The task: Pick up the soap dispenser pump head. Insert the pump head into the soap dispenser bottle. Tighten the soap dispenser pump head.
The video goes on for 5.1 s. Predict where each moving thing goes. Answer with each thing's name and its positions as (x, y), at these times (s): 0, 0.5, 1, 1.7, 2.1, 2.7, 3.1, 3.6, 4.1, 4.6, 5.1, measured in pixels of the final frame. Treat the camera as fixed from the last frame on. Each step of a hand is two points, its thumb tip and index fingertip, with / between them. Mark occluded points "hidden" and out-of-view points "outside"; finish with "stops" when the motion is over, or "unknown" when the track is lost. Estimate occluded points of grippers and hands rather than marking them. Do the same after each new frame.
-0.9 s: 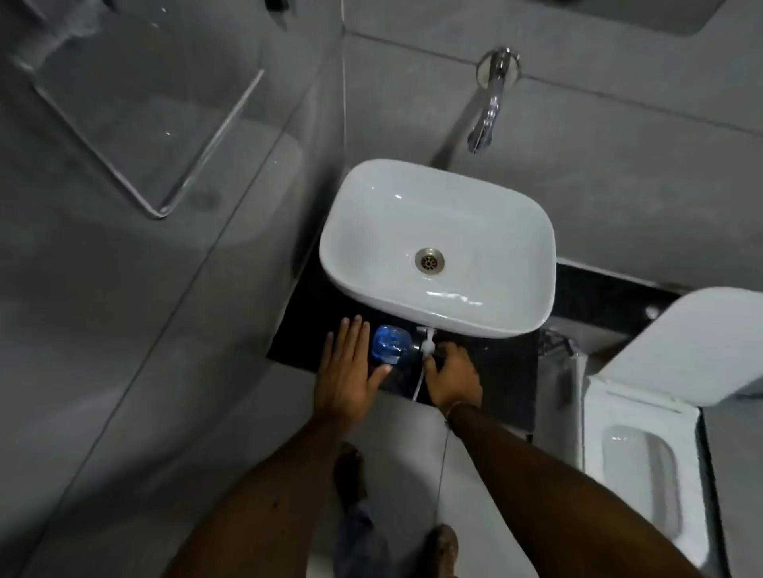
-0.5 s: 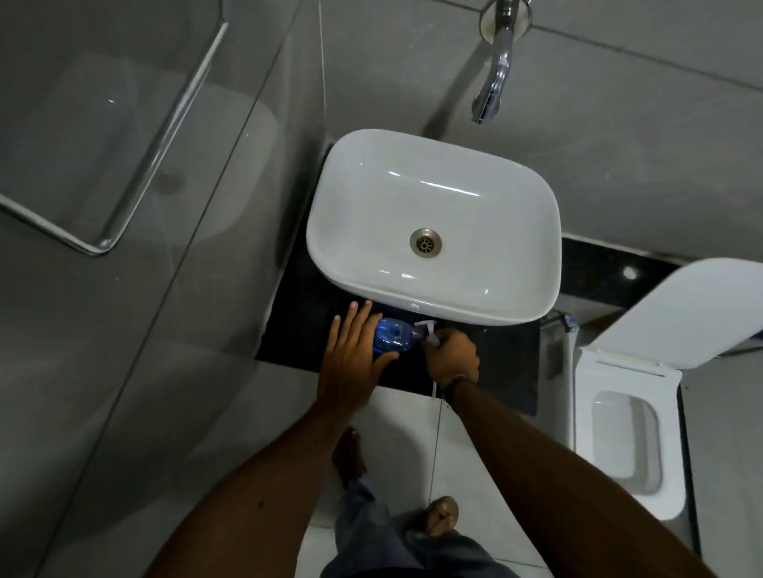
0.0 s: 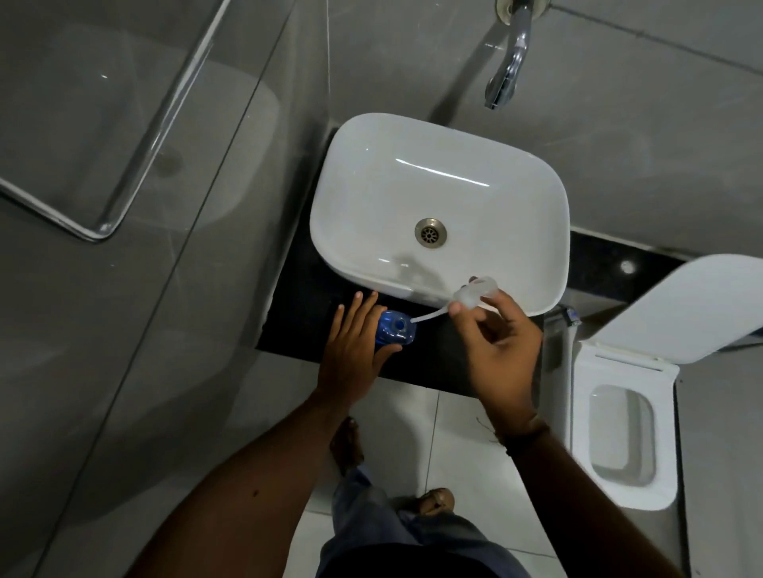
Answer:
white soap pump head with tube: (471, 294) (402, 314) (399, 323) (403, 320) (398, 325) (402, 322) stops
right hand: (457, 307)/(462, 291) (398, 324)/(398, 307) (394, 332)/(402, 316) (390, 331)/(397, 315) (393, 333)/(399, 315) (392, 333)/(398, 316) (391, 331)/(396, 317) (383, 360)/(406, 321) (391, 342)/(402, 311) (382, 354)/(395, 319) (381, 359)/(396, 320)

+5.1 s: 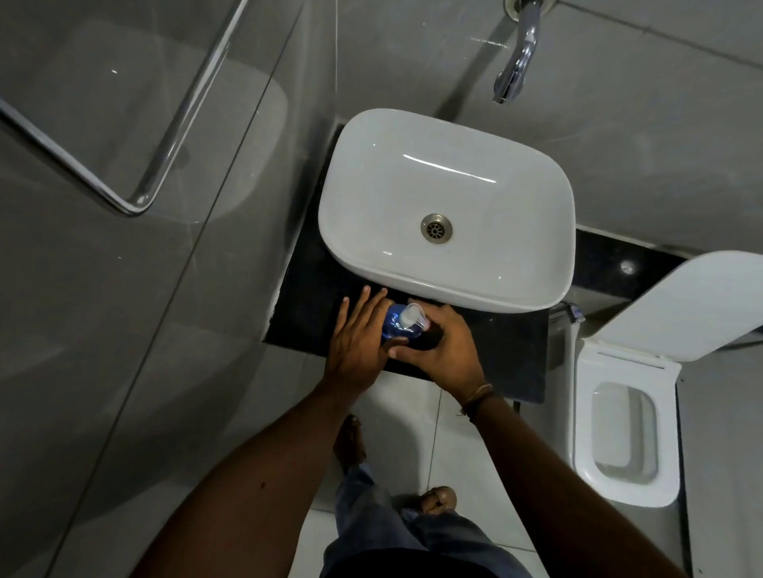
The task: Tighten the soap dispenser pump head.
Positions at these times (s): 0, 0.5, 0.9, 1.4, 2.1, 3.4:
white soap pump head with tube: (412, 317) (410, 317) (407, 315) (408, 316) (409, 318) (328, 289)
blue soap dispenser bottle: (398, 322) (396, 322) (395, 319) (398, 321) (396, 323) (326, 299)
left hand: (405, 331)/(384, 302) (404, 334)/(386, 301) (400, 332)/(383, 301) (391, 328)/(384, 302) (402, 333)/(386, 301) (330, 302)/(309, 278)
right hand: (389, 351)/(404, 312) (399, 329)/(404, 308) (394, 318)/(405, 316) (381, 331)/(415, 313) (404, 336)/(410, 302) (342, 320)/(346, 284)

